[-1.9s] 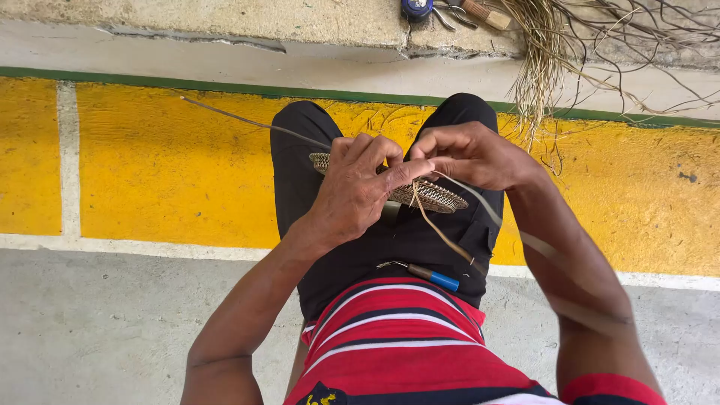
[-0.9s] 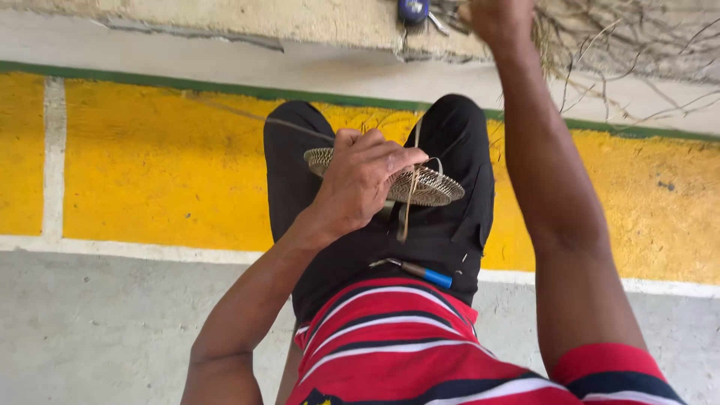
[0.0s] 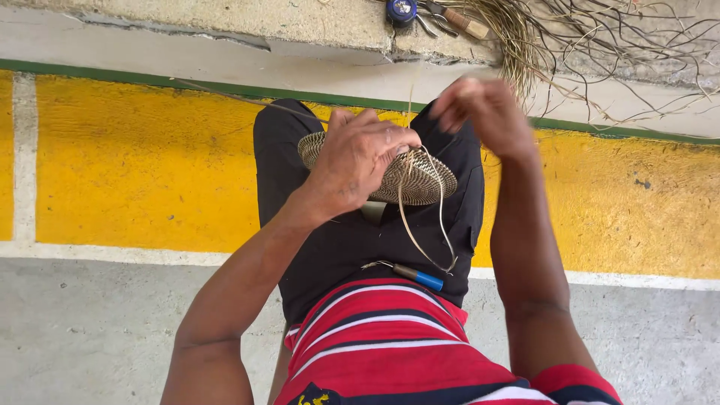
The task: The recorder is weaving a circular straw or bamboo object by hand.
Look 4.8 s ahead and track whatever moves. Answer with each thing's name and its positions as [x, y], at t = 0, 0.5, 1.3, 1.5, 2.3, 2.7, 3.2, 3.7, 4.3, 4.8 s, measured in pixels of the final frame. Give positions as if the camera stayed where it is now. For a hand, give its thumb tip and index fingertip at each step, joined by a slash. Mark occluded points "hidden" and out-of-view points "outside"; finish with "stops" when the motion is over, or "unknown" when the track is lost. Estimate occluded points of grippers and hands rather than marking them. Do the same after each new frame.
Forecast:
round woven straw mat: [378, 169] [382, 167] [381, 167] [380, 168] [376, 166] [384, 171] [397, 168] [395, 168] [368, 169] [367, 168]
thin pale weaving strand: [414, 239] [422, 84] [408, 109] [452, 135] [403, 116] [387, 112] [397, 118] [420, 80] [470, 77] [480, 65]
left hand: [400, 155]/[416, 147] [400, 153]/[420, 144] [403, 138]/[421, 129] [409, 148]/[429, 132] [398, 155]/[417, 143] [394, 160]/[413, 151] [405, 154]/[415, 149] [392, 130]/[398, 117] [405, 122]/[414, 122] [406, 123]/[409, 120]
right hand: [449, 97]/[435, 117] [457, 14]/[453, 51] [438, 176]/[441, 172] [457, 141]/[452, 129] [416, 108]/[406, 128] [407, 96]/[399, 118] [409, 60]/[426, 81] [437, 20]/[435, 29] outside outside

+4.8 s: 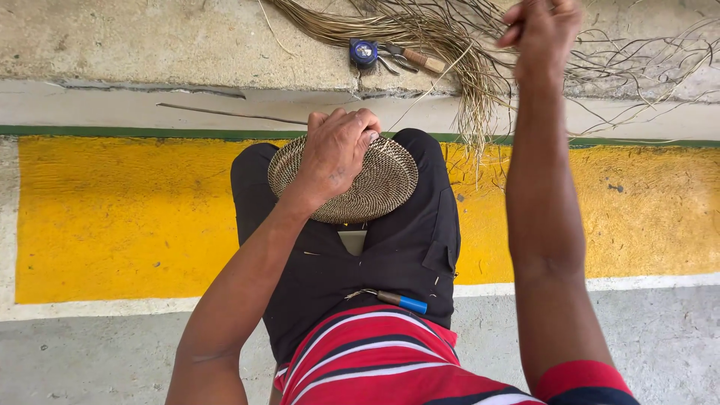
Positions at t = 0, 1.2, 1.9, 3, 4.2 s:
round woven straw mat: [343, 178] [341, 174] [343, 173] [344, 180] [340, 195]
thin pale weaving strand: [434, 85] [384, 142] [426, 141] [393, 163] [390, 236]
left hand: [373, 134]/[375, 131] [378, 129]/[378, 138] [365, 124]/[374, 128] [370, 152]/[368, 147] [360, 194]/[377, 177]
right hand: outside [388, 149]/[390, 144] [605, 202]/[613, 198] [378, 168]/[388, 160] [398, 192]/[394, 185]

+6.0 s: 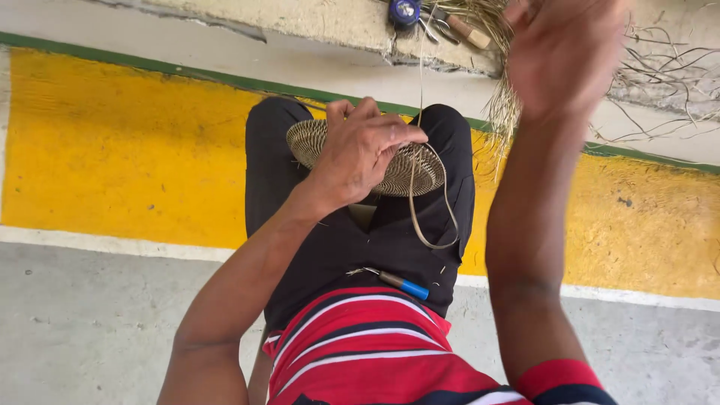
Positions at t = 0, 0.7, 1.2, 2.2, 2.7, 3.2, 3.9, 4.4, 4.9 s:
round woven straw mat: [367, 158] [366, 159] [367, 160] [379, 163] [376, 162] [382, 164] [393, 166] [384, 169] [379, 163]
thin pale weaving strand: [421, 96] [418, 219] [413, 217] [407, 98] [413, 110] [398, 181] [386, 108] [455, 152] [410, 116]
left hand: [401, 148]/[424, 137] [404, 140]/[422, 134] [400, 145]/[422, 136] [401, 143]/[419, 143] [397, 141]/[418, 139] [401, 149]/[422, 146] [397, 154]/[419, 150] [394, 160]/[416, 147] [393, 165]/[419, 154]
right hand: outside [430, 158]/[440, 156] [421, 157]/[427, 146] [431, 32]/[440, 58] [434, 170]/[437, 171] [426, 169]/[423, 166] [394, 45]/[407, 74] [515, 96]/[489, 125] [448, 57]/[443, 83]

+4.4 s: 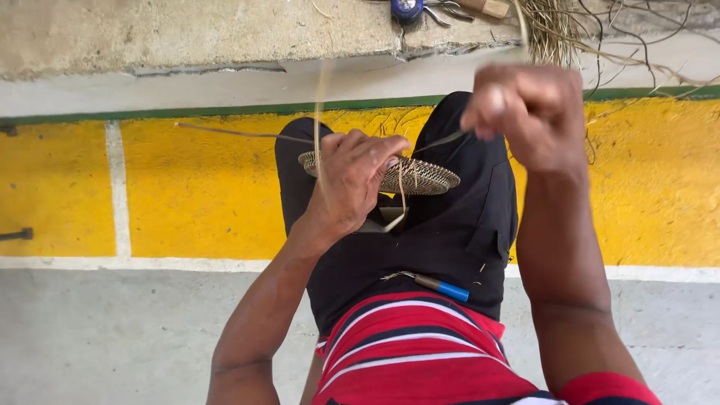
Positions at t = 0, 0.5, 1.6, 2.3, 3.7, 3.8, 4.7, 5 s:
round woven straw mat: [379, 172] [375, 167] [371, 161] [364, 163] [383, 177] [379, 177] [368, 172] [367, 174]
thin pale weaving strand: [443, 141] [409, 108] [438, 97] [406, 201] [435, 228] [433, 227] [460, 191] [439, 203]
left hand: [388, 160]/[404, 144] [390, 166]/[411, 150] [397, 145]/[414, 136] [382, 134]/[396, 114] [392, 211]/[355, 204] [392, 205]/[364, 187] [389, 159]/[392, 147] [399, 159]/[393, 150]
right hand: [490, 67]/[477, 102] [430, 38]/[435, 64] outside [422, 149]/[428, 149] [437, 204]/[433, 197] [441, 199]/[435, 194] [450, 154]/[444, 142] [421, 141]/[430, 137]

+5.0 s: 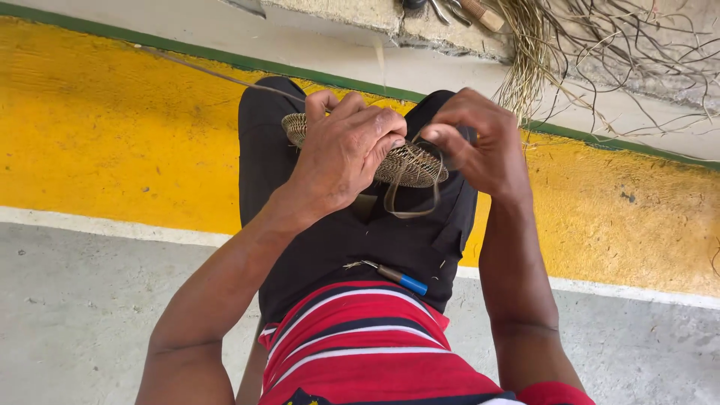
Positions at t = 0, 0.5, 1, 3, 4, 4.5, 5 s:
thin pale weaving strand: [428, 197] [443, 98] [430, 111] hidden [407, 185] [406, 183] [394, 162]
left hand: [404, 142]/[401, 130] [403, 140]/[411, 126] [402, 131]/[410, 125] [402, 130]/[430, 121] [404, 124]/[429, 114] [404, 123]/[430, 114] [401, 113]/[401, 108]
right hand: [427, 130]/[433, 129] [441, 113]/[441, 99] [518, 23]/[488, 50] unknown

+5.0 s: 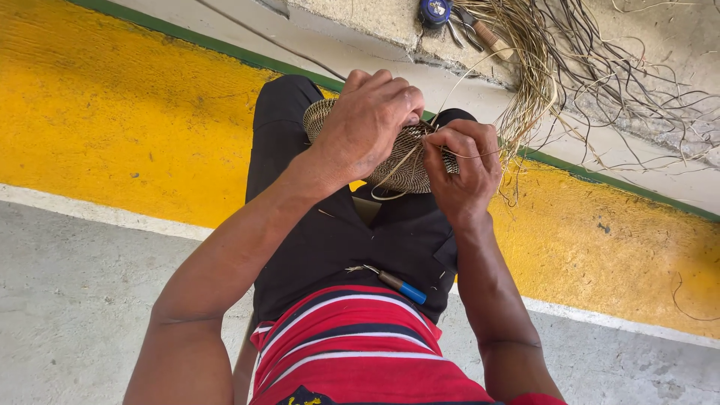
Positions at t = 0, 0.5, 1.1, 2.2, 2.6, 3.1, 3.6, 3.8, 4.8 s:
thin pale weaving strand: [401, 164] [410, 169] [404, 167] [414, 174] [429, 116] [424, 153] [441, 150] [432, 145] [410, 141]
left hand: [413, 119]/[415, 114] [430, 123]/[425, 117] [429, 124]/[425, 115] [411, 139]/[426, 129] [399, 150]/[422, 141] [404, 138]/[418, 131] [404, 141]/[421, 132] [401, 141]/[420, 129] [390, 157]/[428, 150]
right hand: [428, 140]/[435, 136] [440, 139]/[446, 137] [433, 139]/[442, 138] [438, 149]/[444, 136] [472, 44]/[473, 73] [425, 149]/[437, 143] [452, 136]/[454, 136] [456, 146]/[448, 142] [426, 128]/[423, 133]

